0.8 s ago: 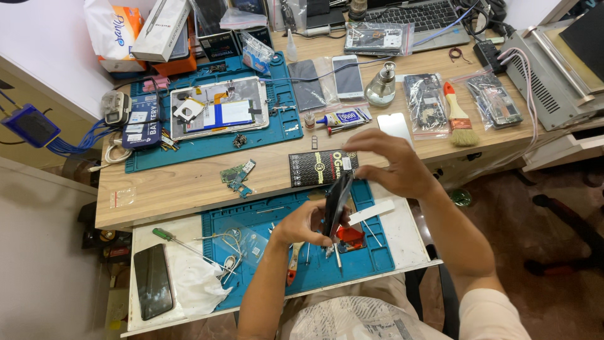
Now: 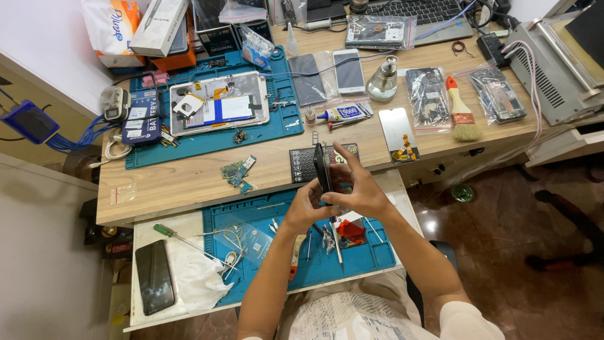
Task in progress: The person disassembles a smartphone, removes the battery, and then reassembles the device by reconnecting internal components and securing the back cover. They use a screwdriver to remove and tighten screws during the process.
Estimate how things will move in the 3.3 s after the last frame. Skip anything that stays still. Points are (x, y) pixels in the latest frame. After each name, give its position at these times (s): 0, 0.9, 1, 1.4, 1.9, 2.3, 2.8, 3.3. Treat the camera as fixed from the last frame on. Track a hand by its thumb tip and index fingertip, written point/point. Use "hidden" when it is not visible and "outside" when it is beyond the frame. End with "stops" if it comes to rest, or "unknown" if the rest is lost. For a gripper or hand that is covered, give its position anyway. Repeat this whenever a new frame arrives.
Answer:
black smartphone with gold lettering: (323, 172) (325, 192) (325, 192) (325, 192) (325, 188) (297, 180) (281, 175) (285, 176)
left hand: (345, 208)/(343, 182) (326, 199)/(316, 161) (329, 204)/(318, 163) (329, 201)/(316, 164) (328, 201)/(315, 165) (286, 175)/(283, 158) (266, 171)/(268, 157) (273, 173)/(272, 159)
right hand: (324, 200)/(336, 143) (320, 215)/(318, 150) (321, 216)/(317, 151) (324, 215)/(319, 150) (322, 209)/(322, 144) (338, 169)/(332, 153) (315, 187)/(316, 181) (316, 191)/(319, 182)

